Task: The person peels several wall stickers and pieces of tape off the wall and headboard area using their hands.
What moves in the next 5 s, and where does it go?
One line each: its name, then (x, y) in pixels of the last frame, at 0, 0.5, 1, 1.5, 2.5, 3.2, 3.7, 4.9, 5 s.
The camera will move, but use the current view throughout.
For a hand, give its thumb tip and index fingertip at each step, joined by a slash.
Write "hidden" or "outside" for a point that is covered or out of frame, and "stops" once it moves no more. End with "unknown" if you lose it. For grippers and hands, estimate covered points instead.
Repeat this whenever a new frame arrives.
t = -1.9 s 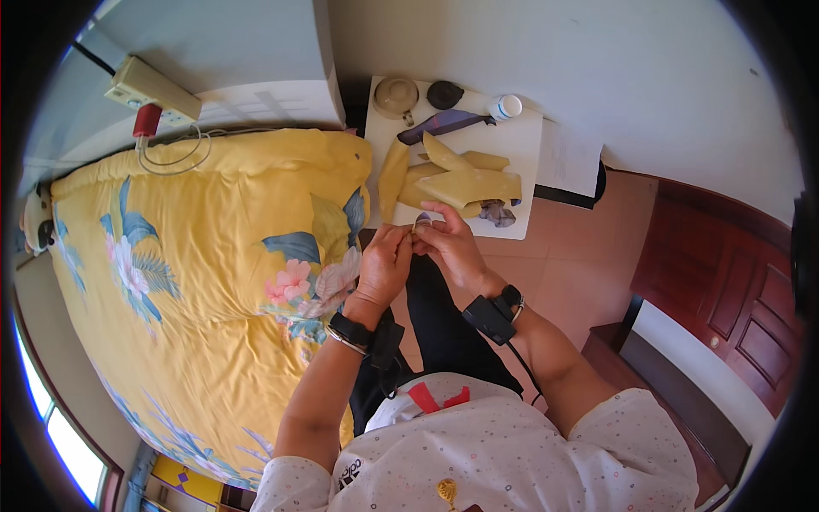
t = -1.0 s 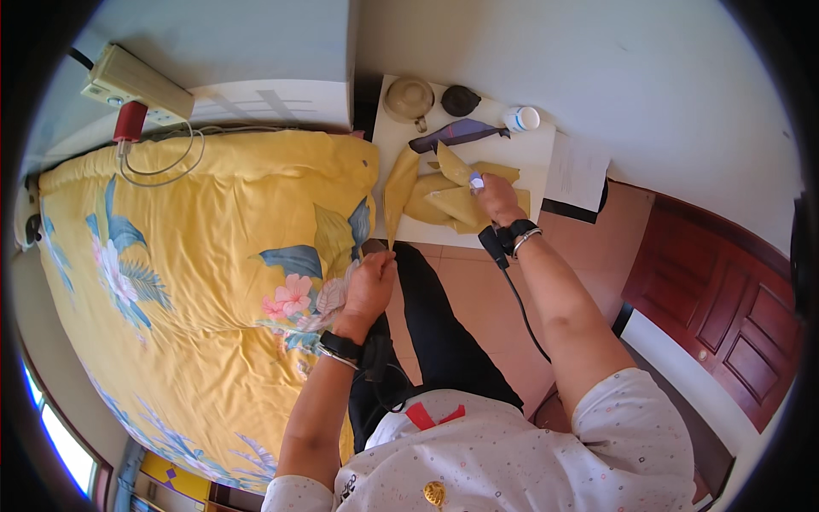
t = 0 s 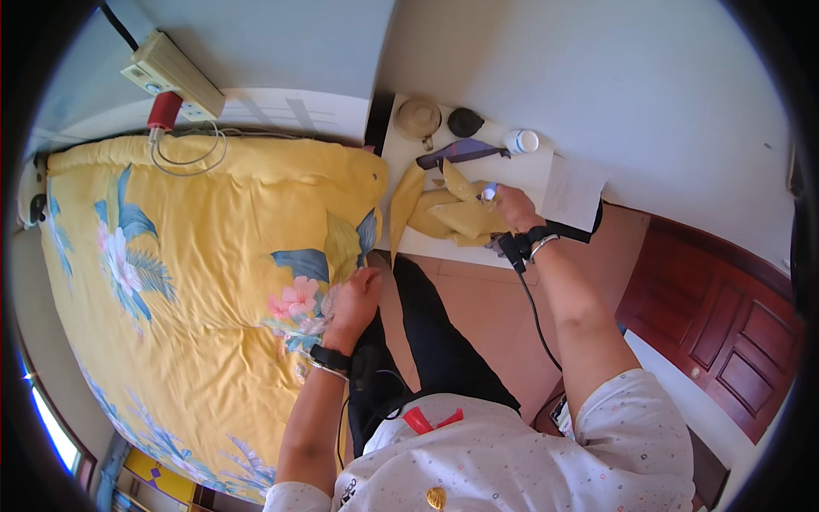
left hand: (378, 276)/(377, 268) (367, 278)/(368, 272) (303, 383)/(311, 384) (420, 476)/(425, 470) outside outside outside outside outside
right hand: (498, 193)/(496, 182) (488, 211)/(498, 210) (435, 229)/(446, 235) (316, 332)/(326, 319) (331, 491)/(330, 484) (345, 494)/(348, 490) (316, 498)/(319, 495) (317, 511)/(321, 510) (321, 506)/(325, 506)

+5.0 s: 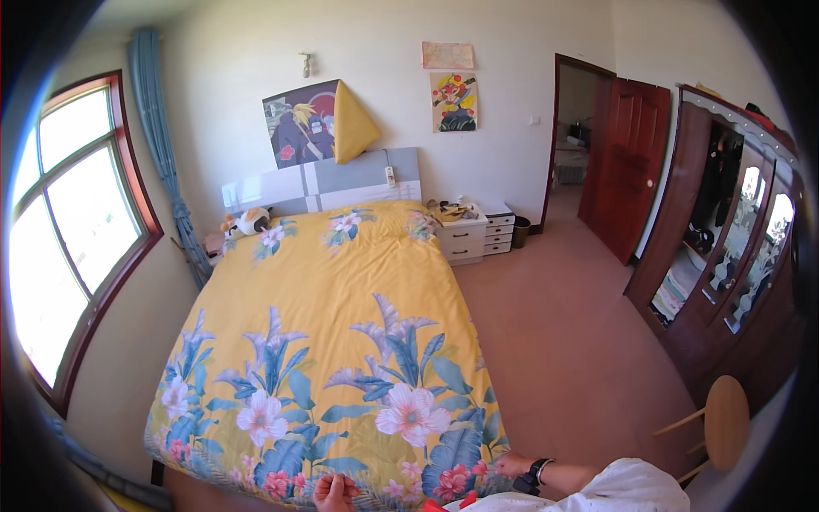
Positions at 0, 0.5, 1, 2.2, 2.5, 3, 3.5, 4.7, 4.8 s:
left hand: (337, 479)/(343, 482) (349, 455)/(355, 453) (267, 458)/(268, 462) (150, 479)/(156, 482) (128, 497)/(139, 503) (127, 447)/(127, 447) (109, 410)/(111, 411) (99, 377)/(99, 384) (100, 377)/(99, 384)
right hand: (494, 470)/(500, 472) (487, 472)/(495, 474) (424, 490)/(432, 494) (314, 459)/(316, 458) (229, 459)/(236, 462) (260, 459)/(267, 464) (198, 460)/(203, 465) (183, 479)/(186, 484) (188, 482)/(190, 488)

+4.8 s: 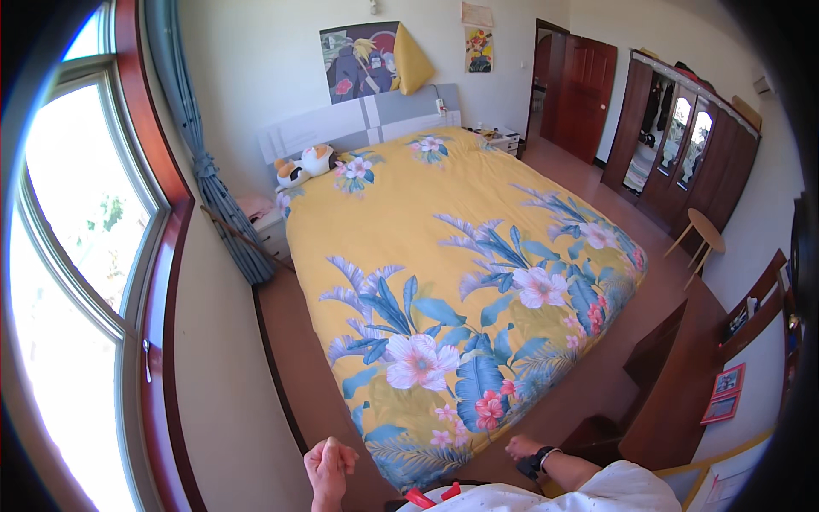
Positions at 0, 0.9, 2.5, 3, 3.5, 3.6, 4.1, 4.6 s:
left hand: (328, 440)/(341, 456) (293, 340)/(301, 350) (207, 269)/(209, 276) (223, 221)/(224, 223) (244, 188)/(244, 193) (249, 183)/(248, 187) (257, 175)/(258, 178) (268, 165)/(268, 167)
right hand: (501, 449)/(506, 453) (411, 440)/(413, 447) (339, 354)/(347, 360) (326, 304)/(332, 309) (329, 307)/(334, 310) (321, 309)/(325, 308) (312, 283)/(312, 288) (322, 288)/(321, 291)

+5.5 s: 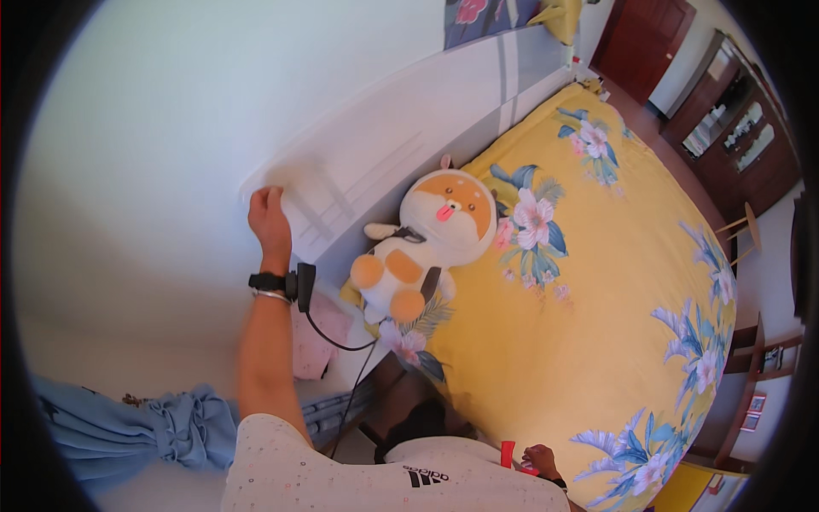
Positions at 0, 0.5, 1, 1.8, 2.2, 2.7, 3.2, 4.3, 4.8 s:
left hand: (277, 191)/(280, 190) (298, 274)/(309, 272) (341, 292)/(343, 288) (335, 290)/(334, 283) (340, 298)/(339, 291) (337, 291)/(333, 282) (337, 291)/(338, 282) (307, 142)/(303, 141) (329, 121)/(320, 116)
right hand: (526, 447)/(526, 449) (525, 447)/(525, 451) (514, 448)/(514, 449) (518, 431)/(524, 431) (521, 433)/(527, 433) (518, 426)/(524, 428) (522, 429)/(528, 428) (512, 424)/(514, 426) (539, 408)/(541, 409)

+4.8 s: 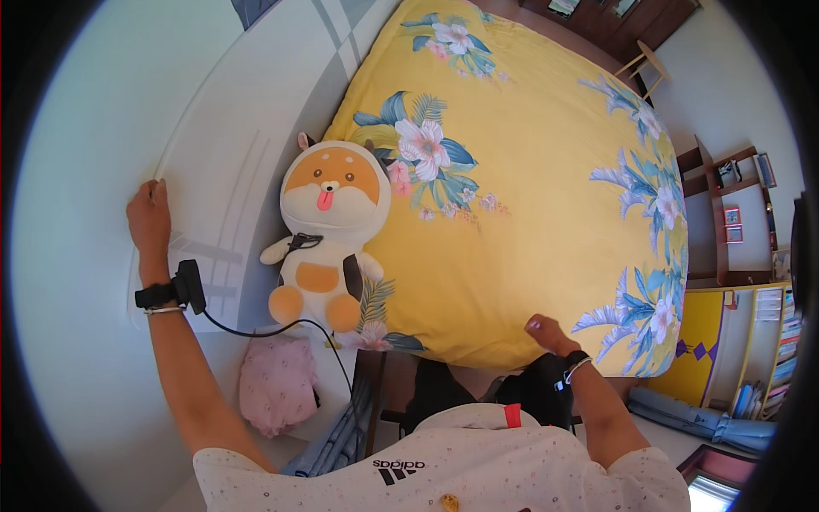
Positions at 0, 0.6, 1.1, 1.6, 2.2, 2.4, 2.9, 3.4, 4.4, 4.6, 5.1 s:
large anime poster sticker with yellow backing: (253, 10) (253, 10) (253, 10) (253, 10) (253, 10) (253, 10) (253, 10) (253, 10) (253, 10) (253, 10) outside
left hand: (161, 182)/(154, 180) (171, 195)/(156, 181) (162, 204)/(148, 189) (155, 206)/(139, 196) (146, 210)/(131, 194) (150, 214)/(133, 201) (217, 73)/(206, 62) (235, 68)/(220, 56) (200, 61)/(197, 50) outside unknown
right hand: (527, 325)/(530, 325) (550, 317)/(554, 320) (506, 236)/(508, 239) (485, 203)/(490, 206) (449, 209)/(453, 211) (464, 221)/(467, 224) (516, 235)/(519, 234) (502, 226)/(506, 229) (415, 39)/(423, 42) outside outside

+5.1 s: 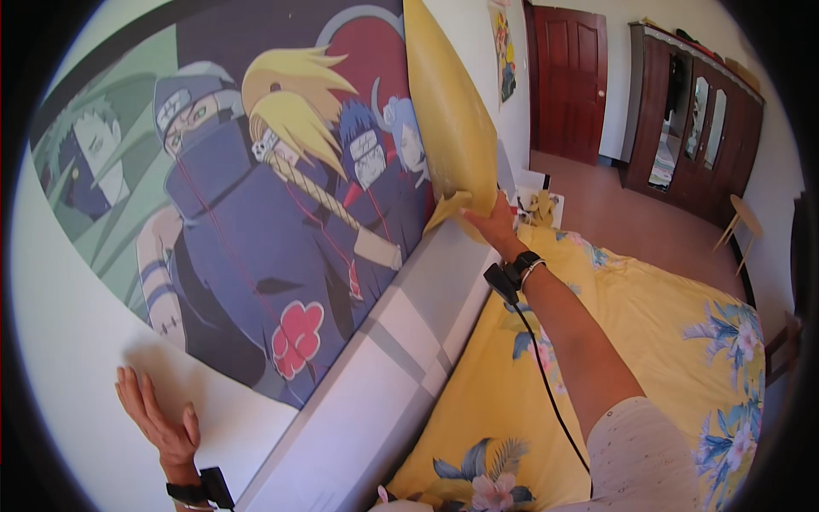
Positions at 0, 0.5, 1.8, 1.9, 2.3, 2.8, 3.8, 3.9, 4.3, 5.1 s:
large anime poster sticker with yellow backing: (275, 192) (276, 192) (273, 232) (270, 231) (270, 228) (270, 235) (299, 239) (299, 241) (295, 251) (287, 288)
left hand: (181, 402)/(141, 371) (182, 395)/(152, 363) (172, 387)/(155, 361) (171, 385)/(155, 360) (171, 384)/(156, 358) (173, 385)/(157, 359) (178, 379)/(159, 353) stops
right hand: (461, 211)/(487, 190) (458, 196)/(477, 188) (435, 212)/(442, 217) (441, 212)/(449, 217) (441, 215)/(445, 229) (437, 222)/(440, 232) (420, 257)/(422, 264) (419, 260)/(422, 266) (417, 278)/(424, 288) (405, 326)/(431, 340)

